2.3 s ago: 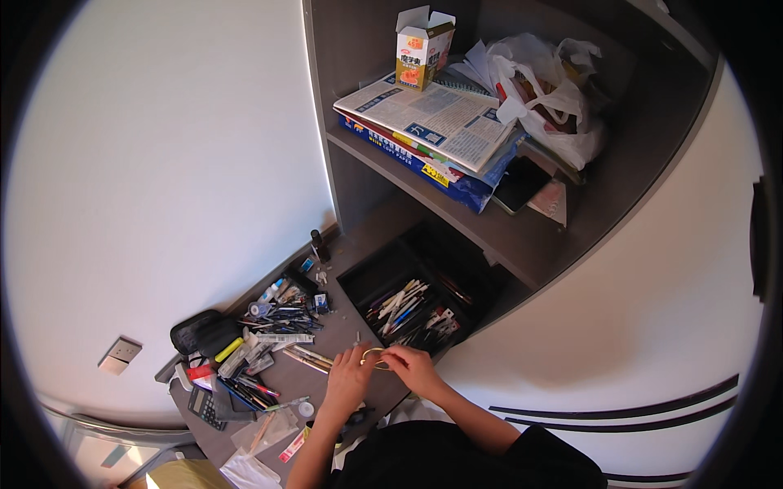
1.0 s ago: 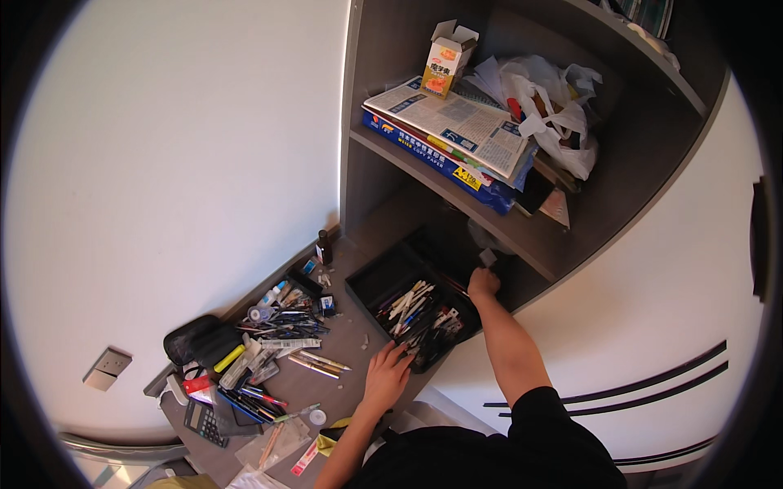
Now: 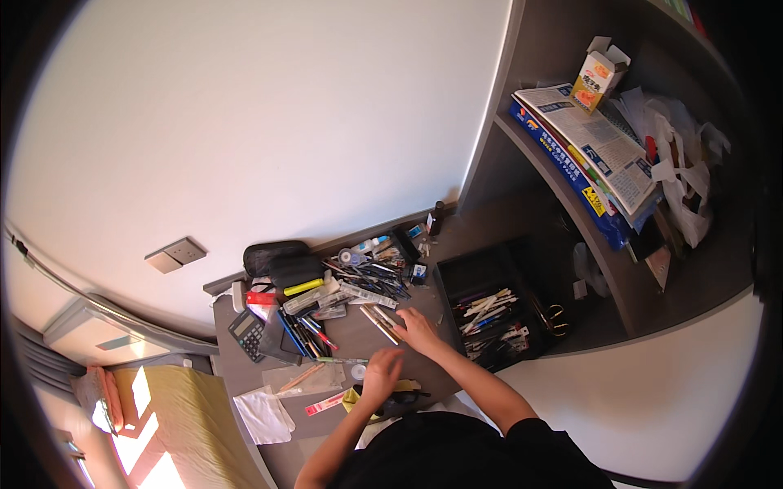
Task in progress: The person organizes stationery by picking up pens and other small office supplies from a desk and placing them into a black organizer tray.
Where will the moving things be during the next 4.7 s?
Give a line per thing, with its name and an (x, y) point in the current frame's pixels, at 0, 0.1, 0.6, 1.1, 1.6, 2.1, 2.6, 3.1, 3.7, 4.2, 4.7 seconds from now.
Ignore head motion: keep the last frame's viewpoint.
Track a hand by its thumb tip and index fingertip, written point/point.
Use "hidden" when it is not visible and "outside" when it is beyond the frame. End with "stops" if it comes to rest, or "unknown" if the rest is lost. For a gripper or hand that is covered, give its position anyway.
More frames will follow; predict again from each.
cream and gold pen: (378, 325) (378, 325) (366, 328) (388, 320) (485, 301) (491, 306) hidden hidden hidden hidden hidden
white and yellow pen: (388, 318) (386, 318) (401, 343) (486, 331) (501, 305) (495, 306) hidden hidden hidden hidden hidden
pale yellow pen: (383, 323) (383, 323) (394, 337) (482, 334) (496, 305) (490, 306) hidden hidden hidden hidden hidden
thin white pen refill: hidden hidden hidden hidden hidden hidden hidden hidden (383, 337) (399, 335) (398, 334)
long white refill packet: (371, 296) (371, 296) (371, 296) (371, 296) (371, 296) (371, 296) (371, 296) (373, 318) (342, 322) stops
clear labelled refill packet: hidden hidden hidden hidden hidden hidden hidden (338, 310) (329, 339) (343, 360) (343, 360)
yellow and black pouch: (394, 395) (394, 395) (394, 395) (394, 395) (394, 395) (394, 395) (394, 395) (394, 395) (394, 395) (387, 396) (358, 404)
left hand: (400, 362)/(402, 352) (382, 353)/(381, 346) (376, 334)/(358, 330) (391, 329)/(386, 327) (472, 314)/(477, 303) (468, 326)/(478, 311) (377, 346)/(378, 333) (367, 350)/(361, 342) (351, 360)/(331, 346) (391, 387)/(385, 374) (380, 403)/(383, 392)
right hand: (396, 326)/(399, 313) (390, 328)/(395, 315) (390, 344)/(396, 344) (481, 326)/(478, 329) (503, 311)/(500, 308) (499, 317)/(496, 313) (380, 296)/(379, 283) (358, 300)/(362, 281) (392, 333)/(387, 322) (422, 351)/(422, 339) (410, 327)/(408, 315)

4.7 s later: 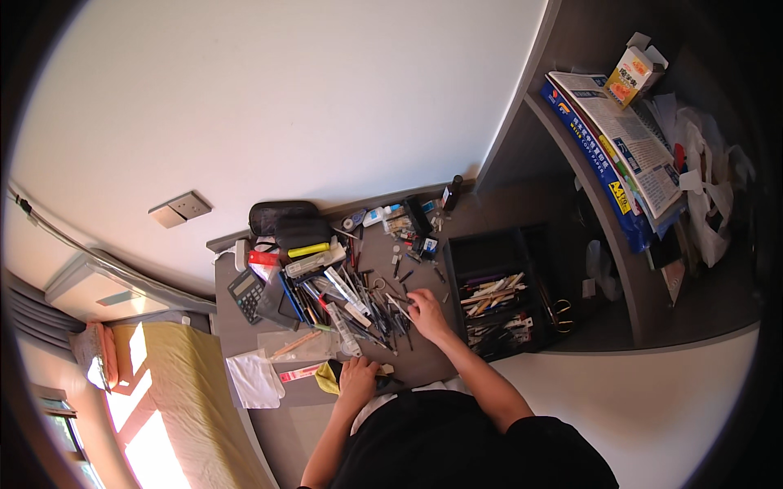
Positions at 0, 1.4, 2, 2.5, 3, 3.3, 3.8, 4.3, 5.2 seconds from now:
thin white pen refill: (401, 308) (499, 332) hidden hidden hidden hidden hidden hidden hidden
slim white pen: hidden hidden hidden (397, 310) (467, 315) (518, 326) (498, 325) hidden hidden
thin dark pen refill: hidden hidden hidden (380, 331) (421, 322) (486, 330) hidden hidden hidden
clear black pen refill: hidden hidden hidden hidden hidden hidden hidden (375, 340) (413, 310)
blue pen refill: hidden hidden hidden hidden hidden hidden hidden (403, 326) (453, 304)
left hand: (373, 378)/(379, 367) (467, 335)/(469, 328) (393, 345)/(387, 335) (391, 336)/(383, 339) (422, 333)/(417, 333) (477, 343)/(475, 339) (459, 342)/(462, 327) (364, 345)/(367, 332) (384, 305)/(383, 303)
right hand: (414, 302)/(414, 290) (509, 336)/(509, 328) (466, 324)/(463, 317) (396, 316)/(399, 303) (468, 315)/(461, 308) (515, 327)/(513, 331) (506, 324)/(508, 333) (410, 340)/(418, 334) (452, 331)/(452, 320)

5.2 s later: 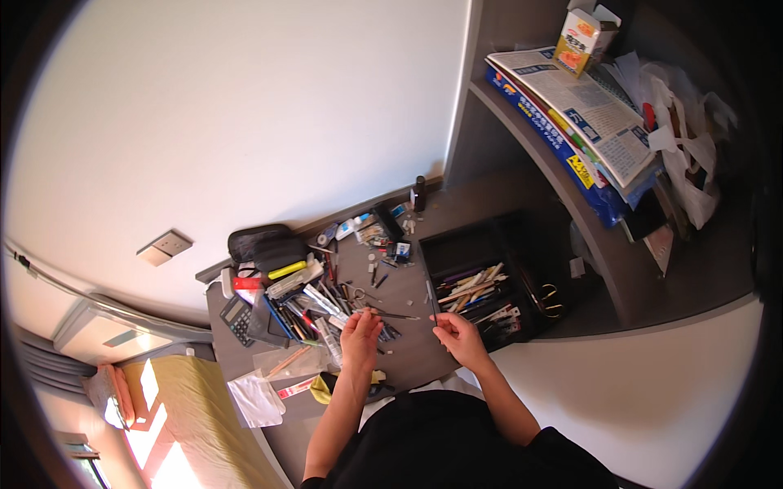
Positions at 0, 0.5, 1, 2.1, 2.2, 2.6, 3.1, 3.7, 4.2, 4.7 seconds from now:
clear black pen refill: (394, 315) (470, 330) hidden hidden hidden hidden hidden hidden hidden hidden
blue pen refill: (432, 304) (494, 319) hidden hidden hidden hidden hidden hidden hidden hidden
clear pen refill: hidden hidden hidden (386, 320) (400, 317) (455, 329) (488, 336) hidden hidden hidden
dark pen refill: hidden hidden hidden hidden hidden hidden hidden hidden (386, 332) (401, 341)
left hand: (365, 313)/(364, 312) (457, 337)/(460, 335) (414, 337)/(415, 328) (361, 347)/(358, 340) (365, 347)/(362, 341) (376, 362)/(374, 356) (455, 331)/(457, 324) (374, 345)/(373, 338) (362, 350)/(361, 346) (358, 348)/(358, 345)
right hand: (435, 331)/(433, 320) (508, 325)/(502, 317) (464, 328)/(461, 317) (392, 329)/(394, 325) (401, 327)/(404, 322) (444, 335)/(446, 337) (492, 328)/(486, 328) (474, 328)/(471, 322) (395, 342)/(396, 332) (409, 338)/(410, 331)

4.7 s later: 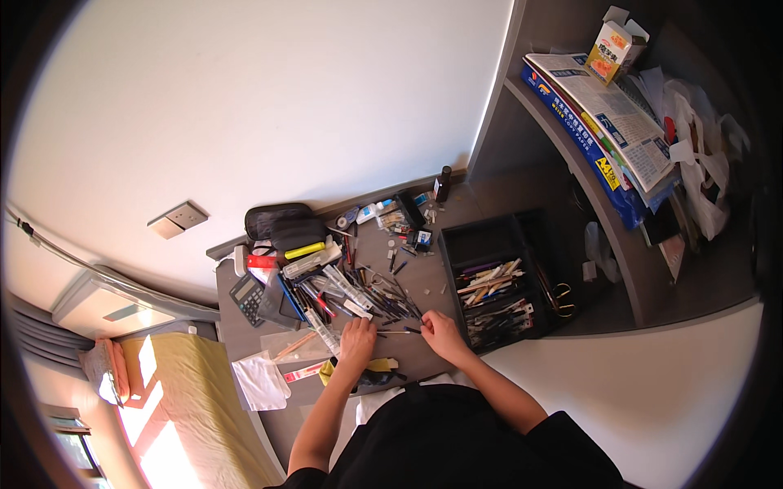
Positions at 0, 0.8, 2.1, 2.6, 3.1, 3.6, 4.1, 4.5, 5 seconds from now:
dark pen refill: (415, 330) (463, 335) hidden hidden hidden hidden hidden hidden hidden
clear pen refill: hidden hidden (398, 287) (406, 294) (405, 300) (497, 335) hidden hidden hidden
slim pen refill: hidden hidden (377, 312) (371, 320) (403, 341) (480, 306) hidden hidden hidden
left hand: (370, 335)/(371, 331) (405, 319)/(411, 311) (384, 329)/(387, 320) (366, 325)/(371, 310) (396, 325)/(402, 321) (468, 311)/(475, 308) (471, 336)/(475, 324) (371, 348)/(370, 345) (369, 349)/(368, 348)
right hand: (422, 327)/(425, 321) (460, 334)/(460, 335) (406, 302)/(405, 290) (409, 306)/(413, 303) (404, 318)/(402, 318) (501, 328)/(501, 327) (503, 330)/(506, 320) (428, 329)/(425, 325) (398, 323)/(404, 321)

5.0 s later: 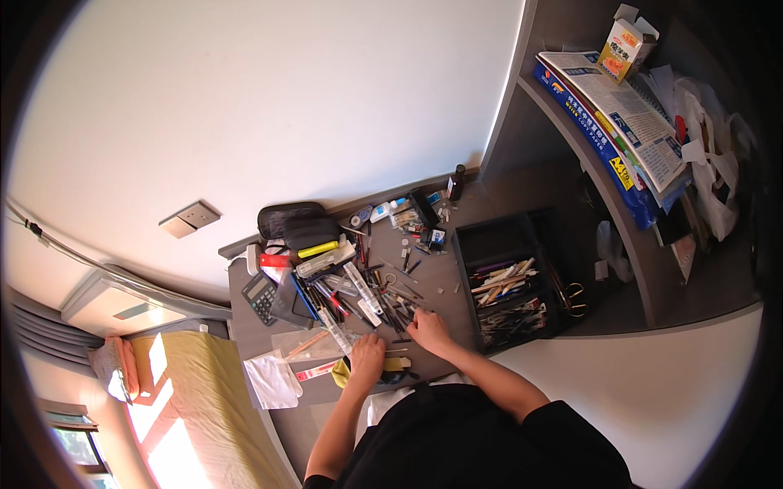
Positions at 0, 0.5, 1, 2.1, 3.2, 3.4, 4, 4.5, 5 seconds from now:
bunch of pen refills: (401, 314) (412, 296) (421, 295) (497, 334) hidden hidden hidden hidden hidden
left hand: (382, 348)/(381, 347) (398, 319)/(383, 321) (388, 319)/(383, 322) (497, 324)/(492, 322) (375, 355)/(373, 350) (394, 356)/(392, 350) (395, 343)/(394, 339) (389, 341)/(390, 339) (393, 334)/(388, 328)
right hand: (411, 322)/(417, 320) (419, 304)/(424, 301) (427, 305)/(432, 301) (496, 334)/(494, 335) (445, 332)/(441, 324) (412, 329)/(412, 319) (405, 320)/(410, 312) (407, 320)/(411, 313) (414, 320)/(418, 315)

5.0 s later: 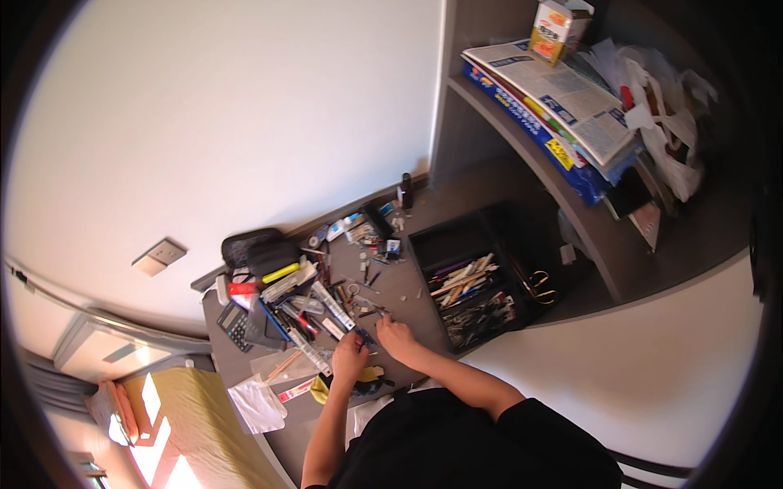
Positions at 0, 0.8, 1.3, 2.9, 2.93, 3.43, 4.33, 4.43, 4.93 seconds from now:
left hand: (364, 347)/(358, 342) (395, 346)/(392, 336) (333, 331)/(324, 336) (370, 350)/(372, 345) (370, 350)/(372, 344) (446, 335)/(446, 329) (452, 326)/(452, 317) (464, 330)/(466, 320) (411, 338)/(416, 324)
right hand: (383, 331)/(386, 325) (481, 315)/(484, 301) (365, 336)/(371, 326) (399, 338)/(402, 332) (398, 338)/(401, 332) (465, 322)/(474, 320) (490, 327)/(485, 326) (500, 317)/(496, 315) (469, 317)/(471, 313)

